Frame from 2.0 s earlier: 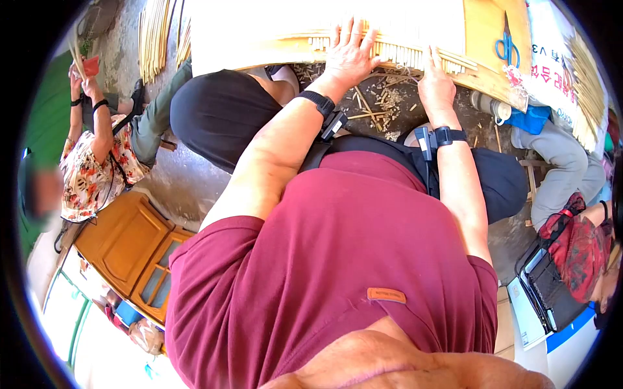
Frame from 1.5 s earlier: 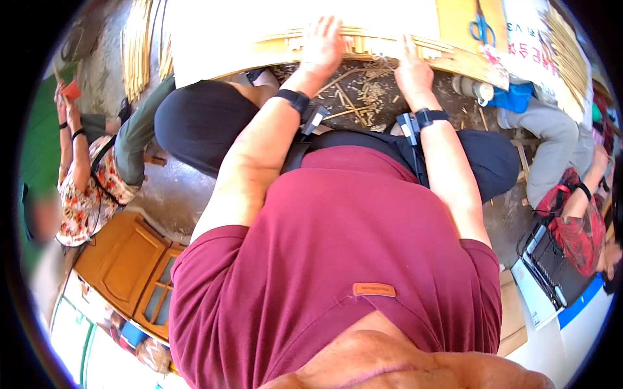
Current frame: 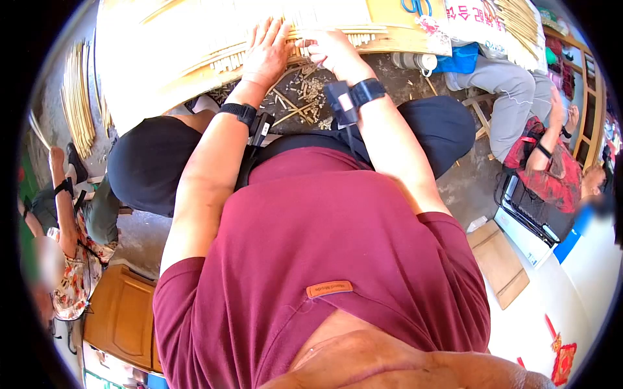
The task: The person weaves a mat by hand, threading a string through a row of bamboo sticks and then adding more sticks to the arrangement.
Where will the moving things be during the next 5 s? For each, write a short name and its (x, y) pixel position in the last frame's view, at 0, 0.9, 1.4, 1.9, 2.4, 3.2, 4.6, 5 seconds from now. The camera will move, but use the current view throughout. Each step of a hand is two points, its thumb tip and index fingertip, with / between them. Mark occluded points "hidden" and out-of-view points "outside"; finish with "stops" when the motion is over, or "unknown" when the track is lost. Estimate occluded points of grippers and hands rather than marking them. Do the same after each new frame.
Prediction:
white string: (304, 44) (279, 28) (334, 71) (346, 69) (352, 61) hidden (493, 164) (410, 162)
long bamboo stick: hidden hidden hidden hidden hidden hidden (251, 4) (381, 82)
long bamboo stick: hidden hidden hidden hidden hidden hidden (221, 42) (411, 126)
left hand: (290, 40)/(289, 20) (280, 42)/(287, 28) (282, 39)/(289, 26) (286, 30)/(284, 24) (284, 19)/(281, 15) (280, 17)/(276, 14) unknown
right hand: (306, 27)/(300, 31) (276, 19)/(284, 27) (355, 80)/(353, 72) (360, 62)/(351, 57) (361, 39)/(352, 37) (320, 22)/(324, 17) (508, 182)/(506, 182) (473, 166)/(469, 156)

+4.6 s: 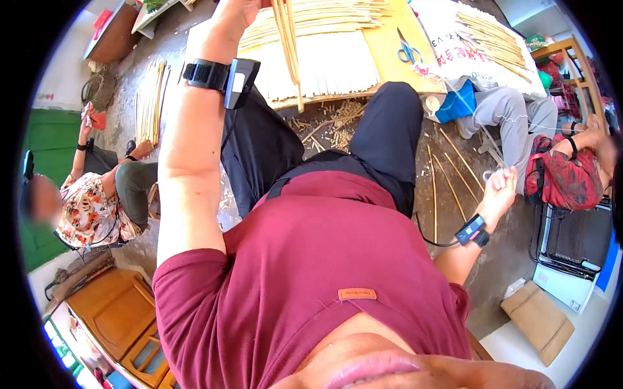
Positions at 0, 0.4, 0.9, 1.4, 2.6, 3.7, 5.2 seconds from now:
white string: (493, 156) (395, 128) (400, 119) (409, 83) (368, 57) (366, 55) (374, 75)
long bamboo stick: (291, 29) (346, 55) (418, 74) (419, 71) (357, 67) (350, 57) (365, 61)
long bamboo stick: (280, 24) (339, 43) (289, 32) (310, 70) (311, 50) stops
left hand: outside (356, 21)/(356, 24) (288, 3)/(293, 1) (294, 63)/(302, 67) (299, 27)/(298, 18) (348, 50)/(361, 44) (361, 65)/(365, 54)
right hand: (513, 169)/(510, 167) (447, 122)/(443, 118) (421, 66)/(417, 65) (423, 65)/(423, 63) (360, 51)/(362, 53) (367, 44)/(369, 41) (375, 50)/(378, 49)

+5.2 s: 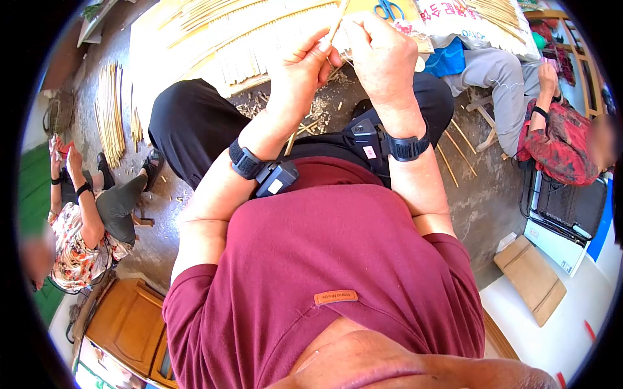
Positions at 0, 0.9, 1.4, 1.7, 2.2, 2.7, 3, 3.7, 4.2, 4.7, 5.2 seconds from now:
white string: (347, 56) (365, 73) (364, 76) (366, 75) (369, 79) (369, 78) (370, 78) (356, 61) (352, 74) (374, 91) (401, 101)
long bamboo stick: (332, 35) (356, 37) (360, 41) (362, 40) (364, 43) (364, 40) (365, 42) (361, 36) (349, 57) (308, 58) (293, 52)
left hand: (327, 41)/(331, 24) (343, 50)/(349, 31) (348, 58)/(353, 40) (347, 56)/(353, 39) (349, 57)/(358, 39) (349, 56)/(357, 37) (349, 57)/(361, 39) (340, 49)/(355, 34) (343, 63)/(356, 53) (310, 55)/(316, 48) (313, 43)/(318, 40)
right hand: (346, 21)/(350, 19) (366, 38)/(368, 40) (371, 48)/(372, 41) (374, 51)/(372, 39) (376, 54)/(373, 40) (376, 53)/(373, 40) (377, 48)/(374, 43) (396, 42)/(409, 39) (415, 43)/(416, 42) (492, 77)/(488, 81) (538, 150)/(528, 160)

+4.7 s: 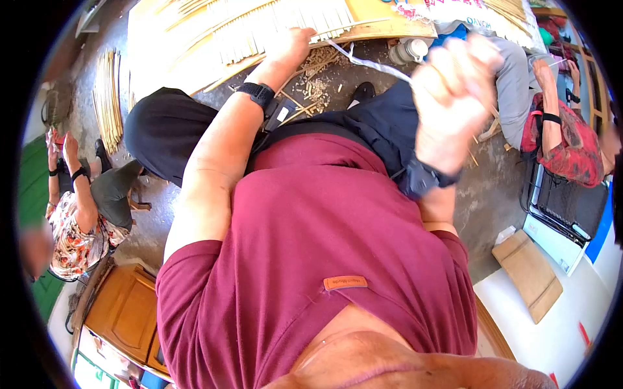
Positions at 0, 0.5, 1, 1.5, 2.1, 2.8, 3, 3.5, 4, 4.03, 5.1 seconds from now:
white string: (370, 64) (399, 74) (399, 76) (380, 71) (304, 50) (292, 40) (301, 40) (286, 36) (319, 47) (316, 59) (254, 96)
long bamboo stick: (307, 39) (292, 33) (287, 51) (287, 51) (286, 29) (279, 24) (284, 23) (276, 11) (279, 32) (278, 39) (278, 54)
long bamboo stick: (248, 14) (248, 14) outside outside outside outside outside hidden hidden hidden hidden
left hand: (309, 35)/(315, 29) (312, 23)/(317, 21) (179, 35)/(192, 32) outside (271, 35)/(276, 26) (271, 30)/(278, 19) (274, 27)/(282, 19) (271, 17)/(284, 2) (272, 36)/(279, 25) (272, 39)/(278, 27) (271, 54)/(279, 46)
right hand: (498, 54)/(494, 58) (548, 135)/(538, 145) (538, 109)/(531, 98) (484, 67)/(482, 61) (302, 23)/(308, 20) (281, 33)/(279, 39) (295, 36)/(295, 38) (284, 35)/(289, 47) (325, 49)/(321, 62) (321, 54)/(318, 68) (281, 116)/(273, 92)

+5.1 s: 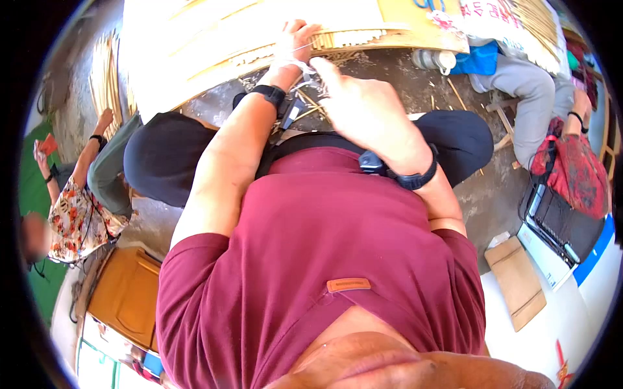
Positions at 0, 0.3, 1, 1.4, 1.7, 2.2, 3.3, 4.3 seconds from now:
white string: (304, 68) (308, 63) (309, 54) (300, 49) (303, 52) (302, 46) (303, 40) (336, 35)
long bamboo stick: (316, 32) (315, 29) (314, 20) (317, 25) (318, 26) (319, 25) (320, 24) (320, 12)
left hand: (309, 31)/(319, 24) (308, 25)/(312, 20) (311, 17)/(311, 14) (310, 26)/(315, 17) (306, 31)/(315, 20) (314, 27)/(316, 16) (313, 22)/(314, 15) (322, 19)/outside
right hand: (329, 92)/(324, 67) (341, 59)/(347, 61) (339, 16)/(338, 23) (340, 27)/(341, 30) (328, 29)/(328, 34) (328, 30)/(329, 39) (328, 24)/(331, 33) (342, 24)/(340, 33)

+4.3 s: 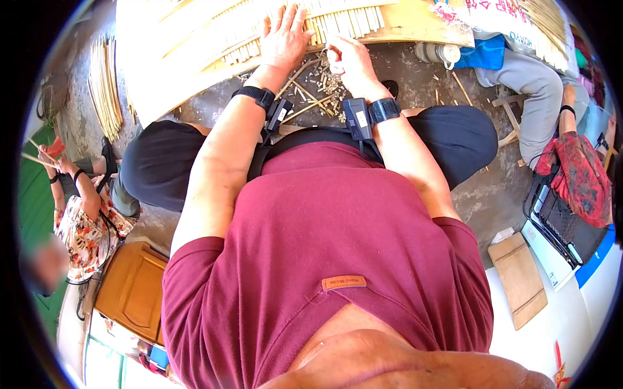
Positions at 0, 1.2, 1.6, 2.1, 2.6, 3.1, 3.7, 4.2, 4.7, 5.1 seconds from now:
white string: (325, 49) hidden hidden hidden (385, 53) hidden hidden hidden hidden hidden
long bamboo stick: (310, 17) (321, 25) (307, 23) (306, 21) (314, 23) stops
long bamboo stick: hidden hidden hidden hidden hidden outside outside outside (308, 4) (311, 17)
right hand: (332, 36)/(330, 45) (368, 38)/(374, 7) (369, 42)/(365, 12) (374, 36)/(376, 11) (403, 18)/(398, 22) (338, 66)/(341, 63) (332, 60)/(330, 58) stops

